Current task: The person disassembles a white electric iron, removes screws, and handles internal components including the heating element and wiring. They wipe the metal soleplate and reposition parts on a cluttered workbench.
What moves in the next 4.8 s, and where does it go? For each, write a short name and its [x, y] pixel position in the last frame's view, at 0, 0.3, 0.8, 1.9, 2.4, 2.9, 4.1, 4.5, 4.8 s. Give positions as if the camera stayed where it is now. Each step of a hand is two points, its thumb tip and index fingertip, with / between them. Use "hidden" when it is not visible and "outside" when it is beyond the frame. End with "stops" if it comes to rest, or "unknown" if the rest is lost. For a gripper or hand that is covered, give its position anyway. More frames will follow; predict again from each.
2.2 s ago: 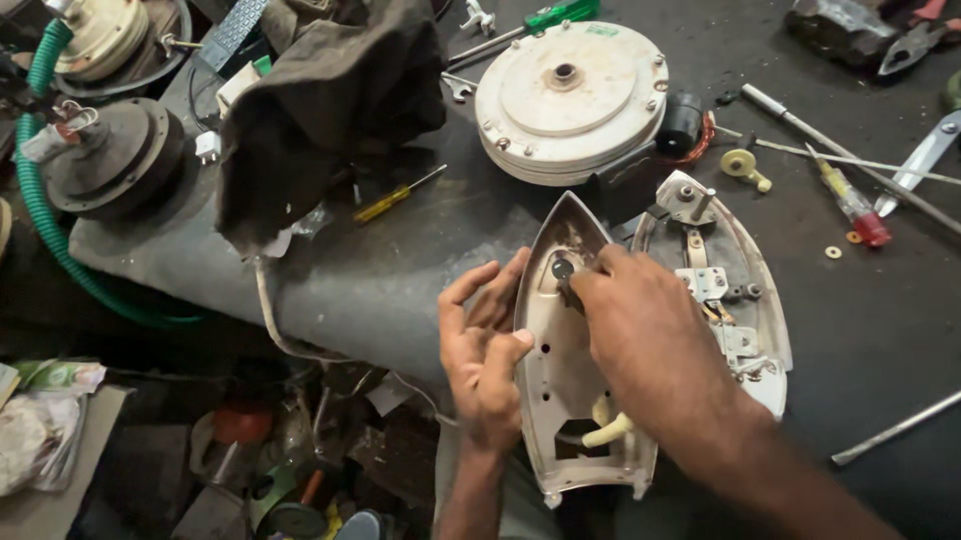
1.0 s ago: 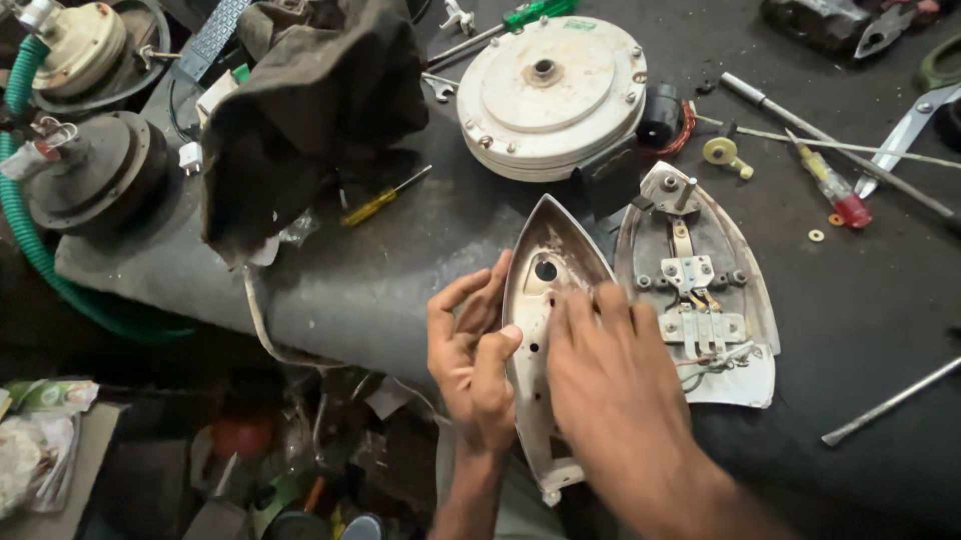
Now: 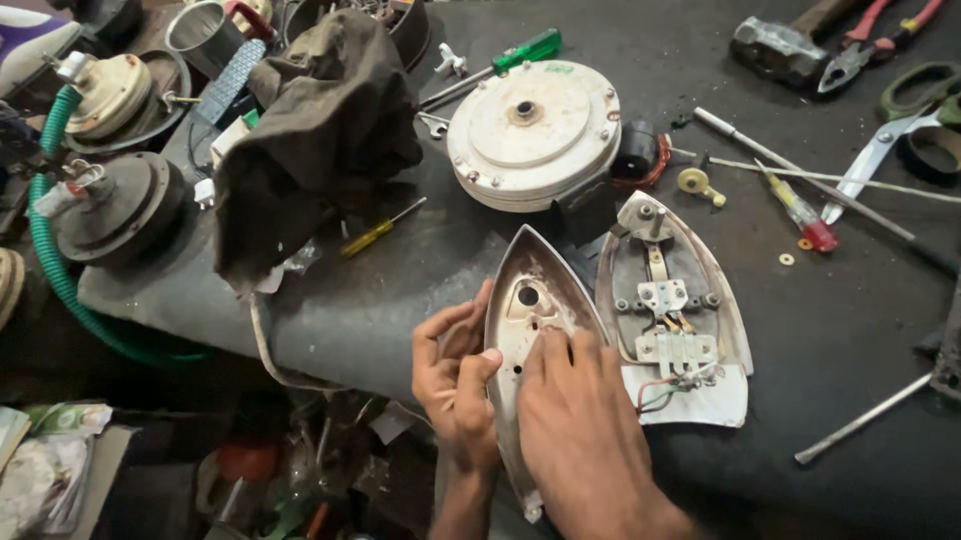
white iron cover shell: [526, 360] [523, 364] [519, 343] [566, 379] [573, 384] [564, 380] [566, 385] [576, 375] [565, 379]
brown sandpaper piece: hidden hidden hidden [701, 173] [709, 184] [714, 193] hidden [724, 196] [703, 177]
left hand: [489, 356]/[469, 309] [486, 357]/[470, 313] [486, 358]/[471, 314] [494, 359]/[473, 306] [492, 362]/[472, 313] [490, 365]/[467, 315] [487, 386]/[462, 322] [494, 378]/[469, 318] [490, 376]/[469, 311]
right hand: [534, 377]/[537, 339] [530, 371]/[542, 337] [529, 383]/[535, 336] [701, 170]/[714, 154] unknown

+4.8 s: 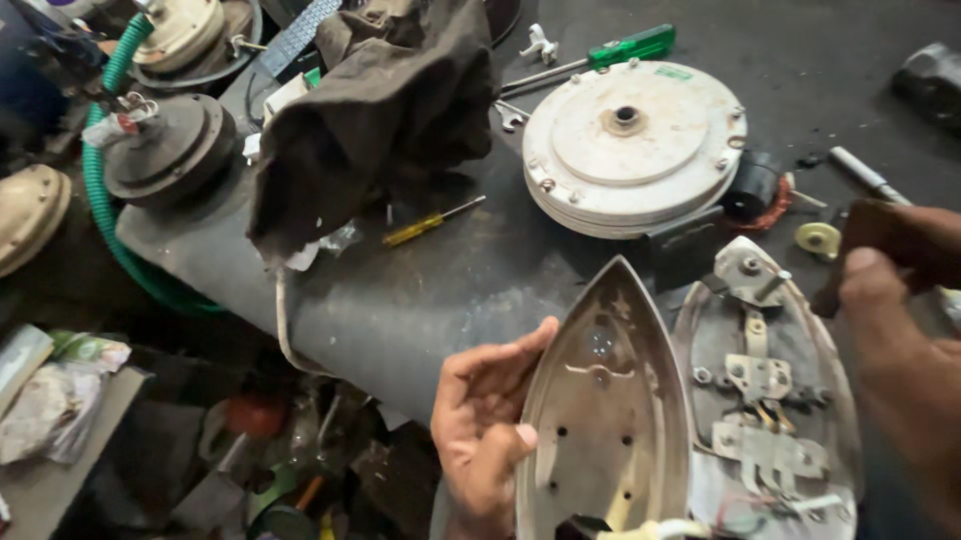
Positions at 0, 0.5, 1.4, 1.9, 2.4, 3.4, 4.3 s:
white iron cover shell: [604, 432] [612, 437] [580, 430] stops
brown sandpaper piece: [863, 243] [911, 269] [883, 250] [839, 304] [848, 404] [841, 403] [802, 286]
left hand: [524, 434]/[514, 348] [537, 431]/[534, 354] [508, 269]/[503, 239] [521, 247]/[507, 223] [517, 237]/[510, 218] [503, 234]/[502, 222] [497, 235]/[491, 219]
right hand: [869, 262]/[883, 243] [949, 273]/[949, 246] [865, 303]/[896, 244] [840, 315]/[849, 295] [842, 424]/[859, 412] [833, 390]/[844, 374] [806, 308]/[802, 293]

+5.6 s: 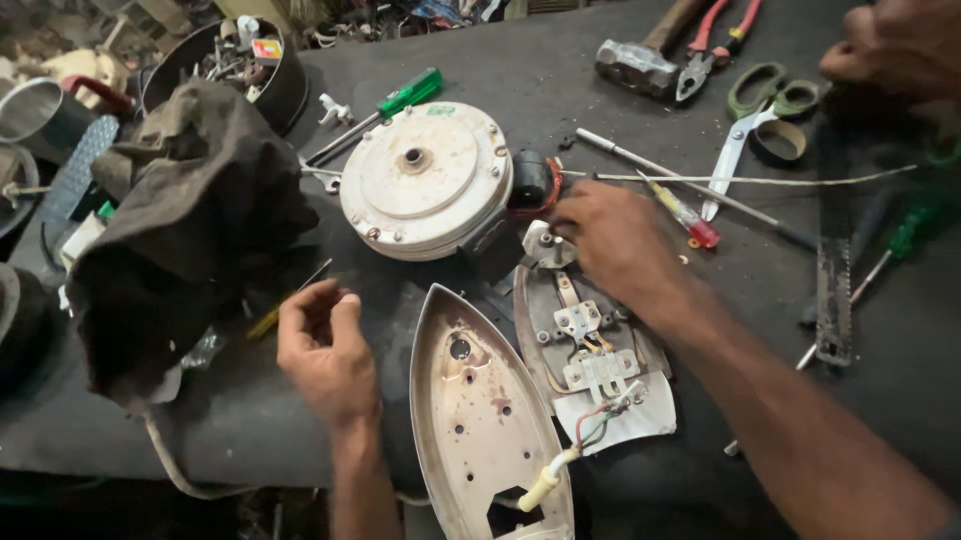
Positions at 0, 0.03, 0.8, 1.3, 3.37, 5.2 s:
brown sandpaper piece: [559, 222] [556, 223] [579, 231] [670, 319] [726, 378] hidden
left hand: [345, 296]/[336, 283] [342, 295]/[332, 283] [329, 304]/[320, 289] [335, 298]/[326, 286] [358, 378]/[334, 363] [368, 388]/[349, 376]
right hand: [564, 231]/[552, 224] [565, 230]/[554, 224] [583, 238]/[581, 232] [675, 333]/[677, 313] [745, 338]/[761, 339] [776, 341]/[774, 341]

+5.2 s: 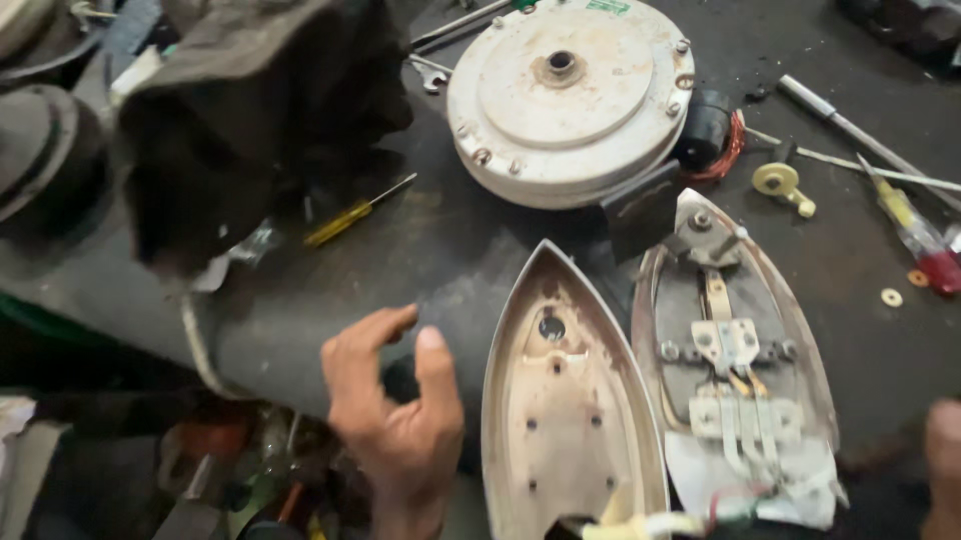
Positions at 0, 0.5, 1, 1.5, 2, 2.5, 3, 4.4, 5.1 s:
brown sandpaper piece: hidden [926, 490] hidden hidden hidden outside outside [958, 224] [960, 217]
left hand: [426, 336]/[406, 315] [422, 363]/[405, 338] [406, 332]/[392, 321] [370, 304]/[341, 288] [381, 329]/[358, 316] [386, 298]/[356, 292] [364, 286]/[351, 275] [383, 292]/[378, 273] [400, 322]/[386, 311]
right hand: [942, 413]/[932, 409] outside outside outside/[869, 512] [838, 522]/[841, 455] outside [955, 214]/[950, 162] [936, 231]/[932, 190] [920, 232]/[954, 190]

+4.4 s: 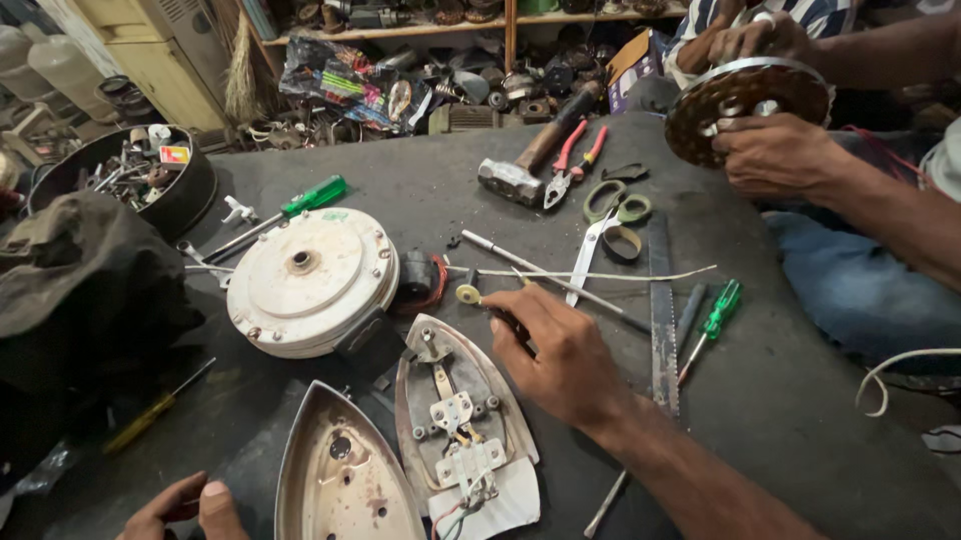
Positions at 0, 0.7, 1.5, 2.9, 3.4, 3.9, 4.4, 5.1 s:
brown sandpaper piece: [505, 318] [506, 314] [465, 338] [446, 326] [466, 343] [443, 329] [420, 322] [482, 354]
left hand: [213, 480]/[209, 462] [208, 498]/[194, 493] [199, 498]/[185, 491] [228, 487]/[215, 481] [211, 479]/[203, 473] [237, 483]/[229, 474] [237, 491]/[227, 481] [223, 490]/[214, 482]
right hand: [497, 324]/[488, 304] [493, 326]/[499, 301] [466, 349]/[466, 332] [453, 337]/[450, 326] [459, 348]/[455, 336] [446, 335]/[441, 322] [432, 330]/[414, 319] [485, 360]/[482, 349]

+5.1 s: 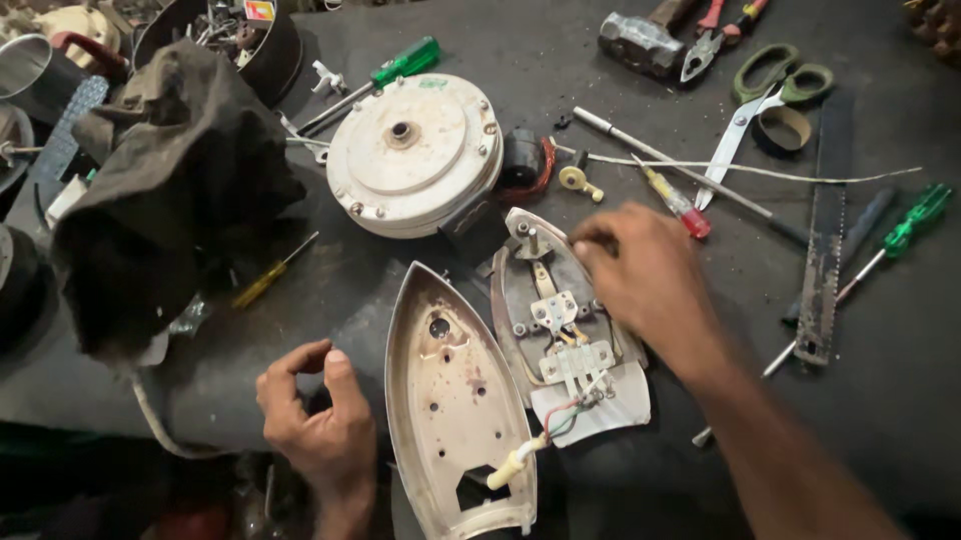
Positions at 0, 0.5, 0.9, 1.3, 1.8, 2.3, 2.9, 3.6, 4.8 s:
brown sandpaper piece: [583, 243] [612, 281] [611, 199] [635, 171] [617, 162] [632, 171] [631, 326] [611, 308] [684, 175]
left hand: [331, 355]/[323, 347] [341, 358]/[326, 346] [340, 357]/[327, 345] [317, 370]/[287, 368] [317, 375]/[289, 374] [329, 453]/[309, 440] [676, 504]/[650, 443] [676, 487]/[642, 425] [447, 523]/[387, 490]
right hand: [587, 249]/[583, 238] [619, 293]/[613, 279] [609, 207]/[606, 189] [639, 180]/[640, 161] [626, 173]/[625, 148] [640, 172]/[642, 158] [647, 338]/[647, 305] [612, 309]/[626, 299] [682, 197]/[685, 175]

